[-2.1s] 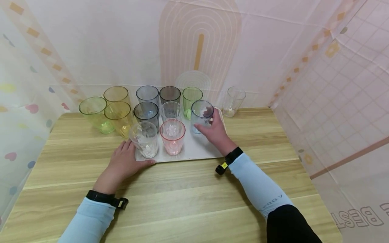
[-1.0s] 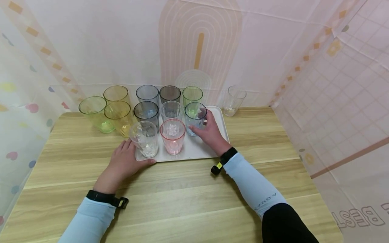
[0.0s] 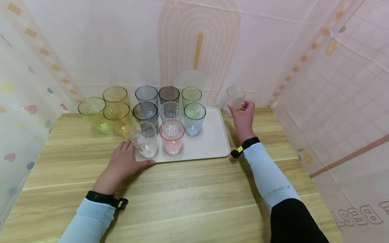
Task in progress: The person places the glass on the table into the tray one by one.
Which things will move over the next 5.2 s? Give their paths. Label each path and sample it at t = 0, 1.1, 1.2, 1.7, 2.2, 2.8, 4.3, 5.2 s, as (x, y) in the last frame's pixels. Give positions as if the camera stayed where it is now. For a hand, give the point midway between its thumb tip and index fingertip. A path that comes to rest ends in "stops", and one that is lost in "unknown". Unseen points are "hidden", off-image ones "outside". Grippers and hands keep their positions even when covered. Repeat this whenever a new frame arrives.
clear glass: (233, 101) (231, 116) (229, 120) (205, 136) (197, 138) stops
green glass: (97, 115) (97, 115) (97, 115) (97, 115) (97, 115) (97, 115) (97, 115) (92, 128)
right hand: (226, 103) (225, 111) (222, 116) (197, 133) (189, 135) (188, 135) (198, 140) (201, 143)

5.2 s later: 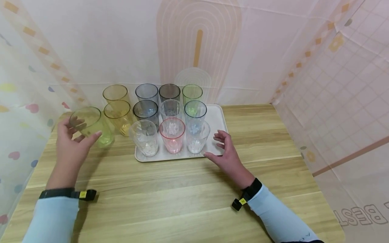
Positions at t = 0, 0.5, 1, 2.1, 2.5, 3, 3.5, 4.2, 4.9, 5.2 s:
green glass: (93, 127) (117, 161) (168, 169) (198, 167) (211, 164) (223, 150) (225, 120) (214, 101) stops
left hand: (83, 124) (106, 162) (156, 168) (145, 165) (132, 152) (135, 150) stops
right hand: (202, 142) (202, 150) (188, 163) (189, 167) (202, 163) (215, 149) (216, 118) (206, 99) (208, 100) (215, 112)

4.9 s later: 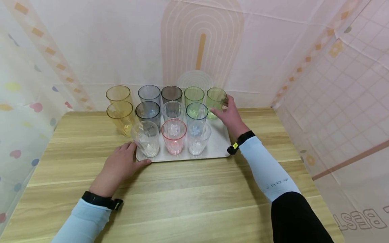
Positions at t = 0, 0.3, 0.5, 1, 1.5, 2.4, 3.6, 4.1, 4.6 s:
amber yellow glass: (123, 119) (123, 119) (123, 119) (123, 119) (122, 118) (113, 149) (192, 174) (210, 169) (225, 162)
left hand: (136, 151) (137, 151) (136, 151) (135, 152) (109, 118) (98, 147) (178, 173) (142, 164) (129, 160)
right hand: (209, 102) (216, 114) (217, 131) (218, 156) (214, 158) (212, 160) (182, 175) (199, 167) (215, 160)

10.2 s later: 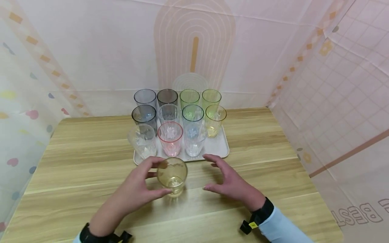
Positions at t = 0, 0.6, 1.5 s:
amber yellow glass: (173, 178) (191, 182) (218, 154)
left hand: (161, 175) (179, 180) (136, 169)
right hand: (195, 170) (181, 180) (208, 151)

